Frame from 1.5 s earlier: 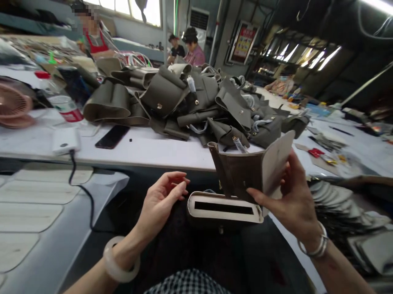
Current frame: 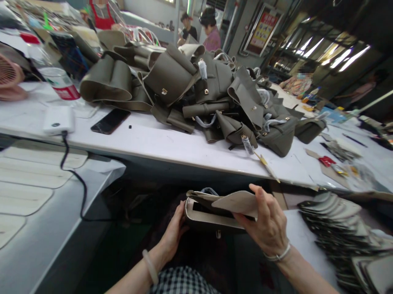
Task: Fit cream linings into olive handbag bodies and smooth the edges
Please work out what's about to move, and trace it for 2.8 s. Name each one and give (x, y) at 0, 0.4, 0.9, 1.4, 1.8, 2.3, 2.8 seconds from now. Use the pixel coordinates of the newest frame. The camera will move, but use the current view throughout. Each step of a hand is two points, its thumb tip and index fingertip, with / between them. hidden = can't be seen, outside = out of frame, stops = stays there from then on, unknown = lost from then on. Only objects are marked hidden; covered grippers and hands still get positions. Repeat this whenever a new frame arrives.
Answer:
olive handbag body: (216, 222) (215, 223) (217, 228) (218, 232) (216, 233) (214, 230) (210, 233)
cream lining panel: (236, 203) (237, 205) (230, 215) (227, 211) stops
right hand: (240, 205)/(261, 192) (237, 212)/(231, 184) (225, 232)/(215, 201) (222, 213)/(212, 200) (218, 212)/(207, 202) (216, 208)/(212, 199) (212, 217)/(202, 201)

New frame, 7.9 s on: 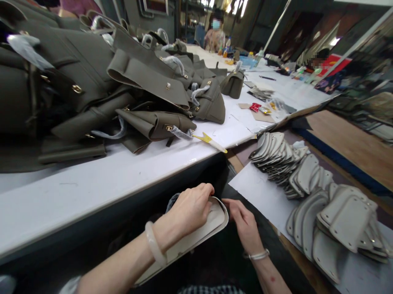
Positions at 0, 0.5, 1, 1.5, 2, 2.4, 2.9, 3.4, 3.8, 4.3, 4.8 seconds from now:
olive handbag body: (184, 245) (175, 231) (175, 229) (174, 230) (176, 231) (174, 233) (171, 221) (163, 232) (173, 226) (167, 233) (170, 230)
cream lining panel: (184, 237) (175, 238) (175, 238) (173, 239) (175, 236) (176, 237) (178, 239) (168, 245) (171, 245) (166, 247) (171, 244)
left hand: (206, 201)/(212, 197) (214, 199)/(219, 206) (214, 198)/(219, 203) (213, 199)/(218, 203) (213, 200)/(217, 202) (211, 201)/(218, 204) (184, 194)/(191, 184) unknown
right hand: (227, 202)/(220, 200) (223, 204)/(216, 207) (222, 210)/(216, 205) (222, 211)/(215, 204) (219, 199)/(212, 203) (214, 203)/(212, 212) (210, 203)/(207, 204) (145, 265)/(132, 268) (145, 265)/(129, 264) (143, 266)/(127, 263) (145, 266)/(131, 264)

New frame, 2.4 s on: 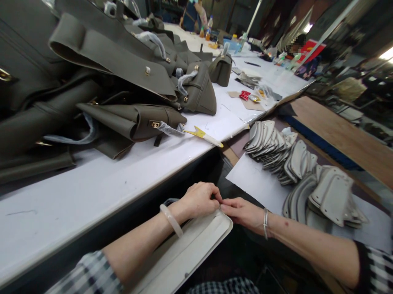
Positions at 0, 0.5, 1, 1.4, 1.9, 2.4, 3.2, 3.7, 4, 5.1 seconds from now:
olive handbag body: (178, 249) (171, 232) (166, 258) (176, 241) (169, 251) (172, 247) (178, 231) (176, 229) (176, 226) (170, 242)
cream lining panel: (181, 253) (182, 252) (174, 274) (176, 268) (172, 272) (176, 266) (184, 254) (189, 248) (189, 245) (178, 257)
left hand: (215, 204)/(222, 205) (184, 203)/(190, 189) unknown
right hand: (220, 207)/(216, 215) (214, 206)/(208, 205) outside outside outside outside (149, 293)/outside (145, 291)/outside (148, 289)/(130, 293) (165, 245)/(162, 246)

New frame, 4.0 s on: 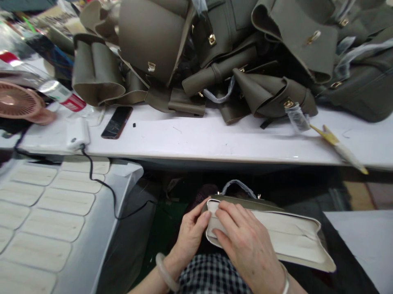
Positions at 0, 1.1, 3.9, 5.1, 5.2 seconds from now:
olive handbag body: (261, 209) (252, 215) (235, 204) (251, 215) (251, 214)
cream lining panel: (269, 234) (255, 233) (275, 233) (258, 235) (259, 236)
left hand: (210, 212)/(213, 200) (224, 213)/(227, 199) (288, 229)/(296, 219) unknown
right hand: (220, 227)/(213, 217) (252, 214)/(246, 211) (235, 195)/(239, 200) (239, 189)/(241, 202) (236, 192)/(237, 202)

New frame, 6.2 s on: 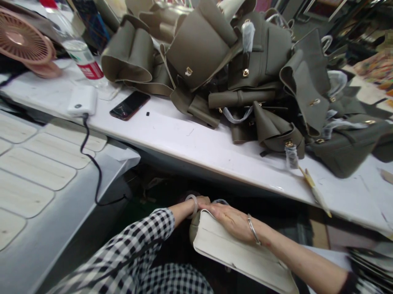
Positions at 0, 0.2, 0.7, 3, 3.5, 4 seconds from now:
olive handbag body: (236, 241) (234, 241) (242, 233) (231, 226) (222, 222) (232, 236)
cream lining panel: (243, 253) (242, 253) (245, 252) (237, 237) (231, 234) (240, 245)
left hand: (215, 211)/(213, 208) (212, 212)/(209, 209) (224, 191)/(217, 202) (279, 279)/(276, 273) (279, 279)/(278, 272) (256, 266)/(256, 266)
right hand: (211, 208)/(198, 205) (208, 212)/(197, 205) (226, 219)/(213, 206) unknown

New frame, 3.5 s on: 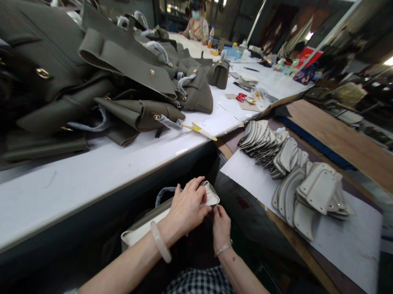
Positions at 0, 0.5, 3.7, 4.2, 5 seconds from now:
olive handbag body: (157, 219) (164, 221) hidden (179, 201) (170, 204)
cream lining panel: (171, 216) (174, 219) hidden (187, 209) (180, 211)
left hand: (207, 207)/(204, 204) (189, 219)/(190, 218) (123, 177)/(141, 182) (226, 171)/(226, 197) (225, 179)/(220, 200)
right hand: (215, 203)/(212, 201) (203, 227)/(203, 211) unknown

